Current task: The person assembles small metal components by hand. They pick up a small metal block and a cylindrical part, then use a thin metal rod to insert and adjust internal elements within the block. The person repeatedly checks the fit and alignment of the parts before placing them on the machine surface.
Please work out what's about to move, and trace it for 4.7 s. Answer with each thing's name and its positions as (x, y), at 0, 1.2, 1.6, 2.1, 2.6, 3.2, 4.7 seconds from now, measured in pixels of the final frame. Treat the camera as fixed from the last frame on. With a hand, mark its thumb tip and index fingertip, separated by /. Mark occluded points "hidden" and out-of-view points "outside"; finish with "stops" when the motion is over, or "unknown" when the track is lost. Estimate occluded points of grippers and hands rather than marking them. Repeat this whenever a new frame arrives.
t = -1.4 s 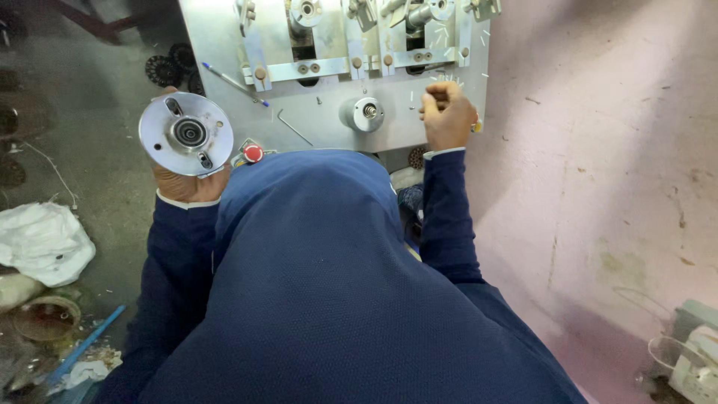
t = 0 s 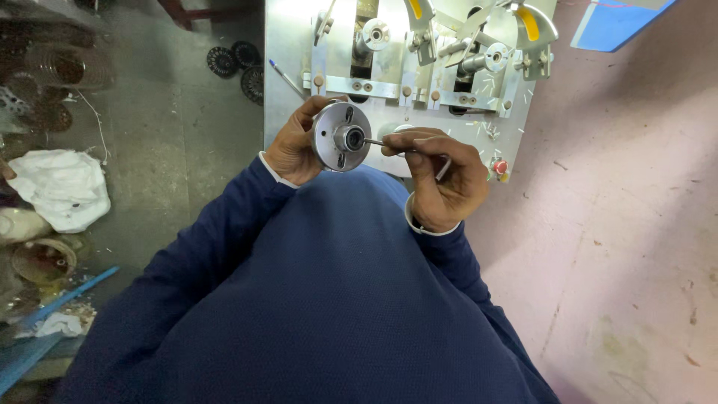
steel flange fixture with bearing hub: (342, 137) (349, 148) (347, 145) (341, 137) (346, 141) (342, 120) (365, 128)
L-shaped hex key: (413, 150) (375, 175) (385, 174) (374, 145) (371, 160) (368, 137) (408, 137)
left hand: (323, 129)/(335, 103) (328, 141)/(344, 112) (322, 136)/(340, 110) (314, 129)/(335, 105) (323, 130)/(344, 110) (324, 112)/(337, 88) (354, 122)/(341, 66)
right hand: (415, 148)/(426, 140) (368, 174)/(380, 142) (381, 162)/(374, 161) (403, 147)/(389, 136) (395, 150)/(365, 139) (383, 136)/(378, 118) (385, 137)/(393, 128)

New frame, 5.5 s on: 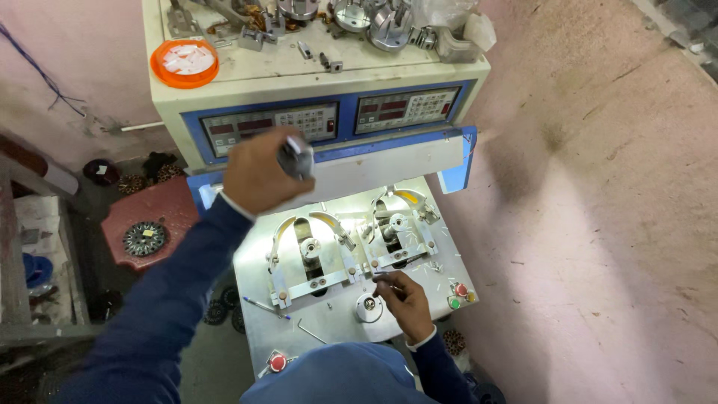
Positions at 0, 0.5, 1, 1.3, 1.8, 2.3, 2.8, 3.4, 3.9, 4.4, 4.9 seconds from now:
steel flange fixture with bearing hub: (296, 158) (283, 51) (281, 54) (288, 45) (283, 39) (289, 46) (287, 38) (289, 32) (281, 38) (265, 57) hidden
L-shaped hex key: (384, 277) (402, 302) (405, 299) (408, 305) (402, 293) (401, 301) stops
slotted steel flange disc with hollow hub: hidden hidden hidden hidden hidden hidden hidden (424, 4) outside (441, 26) (374, 280)
small steel block: hidden hidden hidden hidden hidden hidden hidden hidden outside (460, 34) (376, 242)
crumpled clear plastic bag: (442, 11) (442, 11) (442, 11) (442, 11) (442, 11) (442, 11) (447, 12) hidden hidden outside hidden
left hand: (309, 180)/(300, 142) (296, 69)/(283, 19) (303, 62)/(267, 5) (303, 57)/(275, 16) (294, 48)/(278, 17) (295, 59)/(277, 27) (295, 51)/(273, 18) (297, 45)/(275, 16) (293, 43)/(267, 20) (277, 66)/(247, 34) (357, 303)/(368, 255)
right hand: (379, 287)/(375, 280) (395, 304)/(394, 308) (402, 303)/(400, 306) (410, 310)/(411, 305) (399, 301)/(406, 294) (386, 221)/(386, 203) (440, 31)/outside (426, 10)/outside (429, 1)/outside (456, 44)/(480, 16) (386, 280)/(367, 281)

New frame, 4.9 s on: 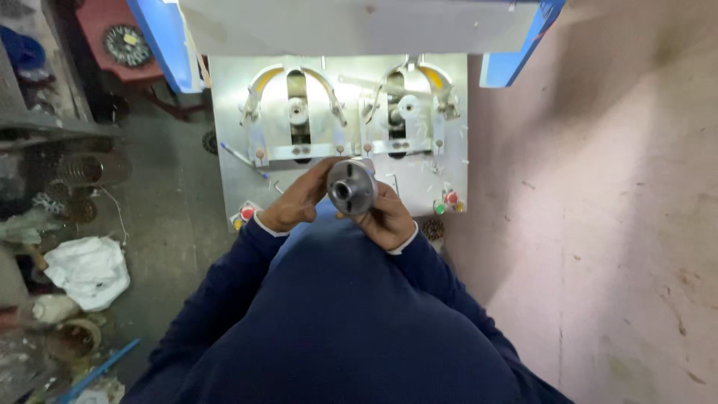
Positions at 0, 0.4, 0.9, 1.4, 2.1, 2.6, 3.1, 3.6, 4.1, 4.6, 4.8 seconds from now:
L-shaped hex key: (395, 183) (395, 183) (395, 183) (395, 183) (414, 220) (270, 233) (254, 228) (265, 223) (282, 229) (275, 228) (285, 235)
slotted steel flange disc with hollow hub: (351, 187) (276, 238) (253, 232) (242, 236) (242, 237) (228, 216) (217, 204) (270, 244) (258, 238) (266, 236) (267, 237)
small steel block: (351, 147) (302, 234) hidden hidden hidden hidden hidden hidden hidden hidden hidden
steel cylinder with central spring: (346, 209) (346, 209) (334, 212) (345, 215) (317, 227) stops
left hand: (312, 215)/(350, 156) (265, 240)/(298, 209) (247, 226)/(259, 201) (225, 215)/(240, 215) (211, 208)/(248, 215) (193, 195)/(223, 187) (184, 179)/(213, 176) (270, 218)/(283, 227) (251, 204)/(274, 220) (261, 207)/(277, 222) (261, 207)/(280, 220)
right hand: (370, 190)/(349, 184) (302, 236)/(293, 226) (326, 225)/(330, 202) (346, 216)/(353, 194) (415, 210)/(423, 210) (270, 257)/(262, 236) (248, 248)/(239, 228) (271, 244)/(248, 237) (273, 233)/(276, 225) (255, 256)/(265, 228) (265, 242)/(268, 234)

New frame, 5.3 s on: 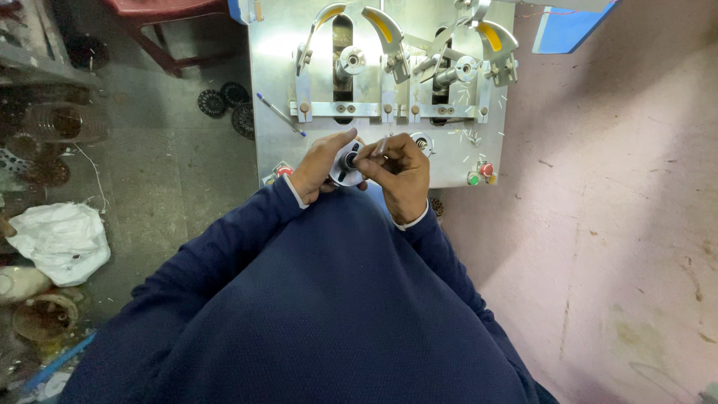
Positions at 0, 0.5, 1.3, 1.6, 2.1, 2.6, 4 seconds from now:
L-shaped hex key: (378, 150) (381, 157) (382, 170) (382, 175) (409, 187) hidden (460, 147)
slotted steel flange disc with hollow hub: (349, 162) (350, 163) (354, 162) (361, 156) (361, 159) (378, 152) (390, 144)
small steel block: hidden hidden hidden hidden (347, 147) (333, 139) (303, 142)
left hand: (351, 131)/(361, 149) (351, 130)/(363, 150) (343, 120)/(366, 143) (348, 124)/(364, 134) (345, 126)/(361, 137) (328, 122)/(347, 120) (300, 118)/(308, 133)
right hand: (362, 161)/(376, 149) (370, 168)/(382, 134) (352, 174)/(353, 150) (360, 169)/(367, 145) (383, 165)/(396, 145) (385, 157)/(389, 141) (455, 152)/(458, 145)

